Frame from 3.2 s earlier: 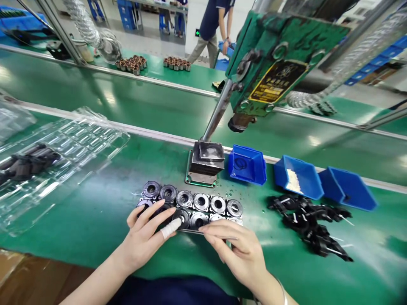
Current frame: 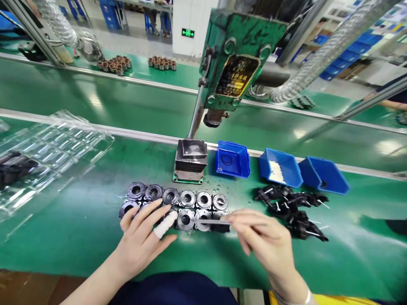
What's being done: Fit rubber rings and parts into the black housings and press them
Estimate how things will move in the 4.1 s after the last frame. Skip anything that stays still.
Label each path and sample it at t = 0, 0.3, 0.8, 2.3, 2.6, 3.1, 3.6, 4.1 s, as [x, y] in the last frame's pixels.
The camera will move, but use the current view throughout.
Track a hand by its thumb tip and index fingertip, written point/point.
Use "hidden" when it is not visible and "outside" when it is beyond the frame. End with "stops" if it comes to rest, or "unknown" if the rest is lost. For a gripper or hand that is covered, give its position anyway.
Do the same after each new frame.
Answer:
metal tweezers: [216, 222] [210, 232] [217, 220] [263, 205] [236, 236] [238, 226] [253, 232] [246, 169]
black rubber ring: [200, 221] [188, 220] [187, 220] hidden hidden hidden hidden hidden
black rubber ring: [225, 159] [225, 159] [225, 159] [238, 201] [214, 222] [207, 222] stops
left hand: [173, 230]/[174, 218] [174, 230]/[184, 224] [173, 231]/[185, 228] [193, 230]/[193, 218] [197, 233]/[206, 227] [193, 233]/[203, 232] [191, 236]/[203, 232] [198, 244]/[207, 234]
right hand: [238, 219]/[231, 221] [218, 232]/[210, 233] [218, 223]/[210, 220] [260, 204]/[256, 203] [238, 242]/[233, 239] [240, 232]/[236, 228] [252, 229]/[245, 225] [246, 168]/[240, 169]

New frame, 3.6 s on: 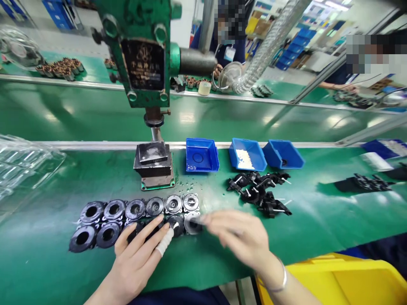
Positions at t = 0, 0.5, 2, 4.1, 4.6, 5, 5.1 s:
metal tweezers: [213, 225] [211, 162] [218, 218] hidden hidden [211, 203] [211, 203]
bunch of black cylindrical parts: hidden hidden hidden outside outside [27, 222] [60, 225]
black rubber ring: [198, 158] [199, 154] [196, 223] hidden hidden hidden hidden
left hand: [158, 245]/[171, 236] [160, 253]/[174, 238] [184, 240]/[193, 235] outside outside outside outside/[24, 190]
right hand: [213, 222]/[204, 220] [210, 160]/[207, 162] [231, 223]/[224, 222] unknown

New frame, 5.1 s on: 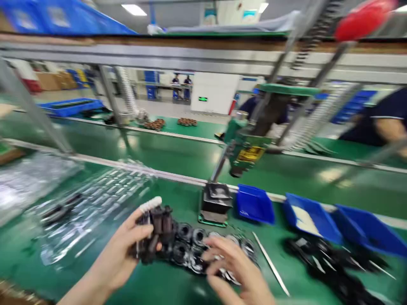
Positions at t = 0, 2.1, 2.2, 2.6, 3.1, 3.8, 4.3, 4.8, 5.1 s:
bunch of black cylindrical parts: [155, 234] hidden outside [183, 271] [189, 270] [164, 255] [158, 242] [175, 243] [176, 245]
black cylindrical part: hidden hidden [239, 302] [216, 241] [202, 239] stops
black cylindrical part: hidden hidden hidden hidden [203, 270] [191, 242] [211, 233] hidden hidden

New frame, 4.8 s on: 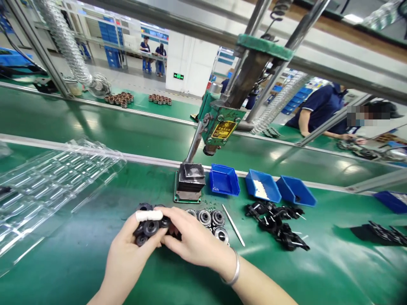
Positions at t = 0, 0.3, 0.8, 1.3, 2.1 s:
bunch of black cylindrical parts: [147, 226] [148, 228] [115, 222] [127, 227] [170, 264]
left hand: [162, 227]/[154, 216] [160, 228]/[158, 220] [130, 218]/[117, 198] [135, 224]/[130, 200] [178, 265]/[178, 236]
right hand: [166, 238]/[156, 210] [162, 233]/[151, 214] [162, 216]/[154, 207] [150, 207]/[147, 201] [201, 259]/[197, 246]

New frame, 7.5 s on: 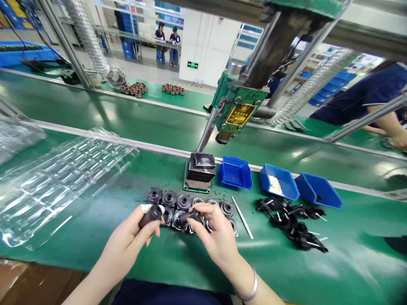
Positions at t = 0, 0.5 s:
bunch of black cylindrical parts: [153, 216] [154, 231]
left hand: [156, 221]/[158, 224] [161, 230]/[162, 207]
right hand: [190, 222]/[193, 214] [170, 231]/[167, 220]

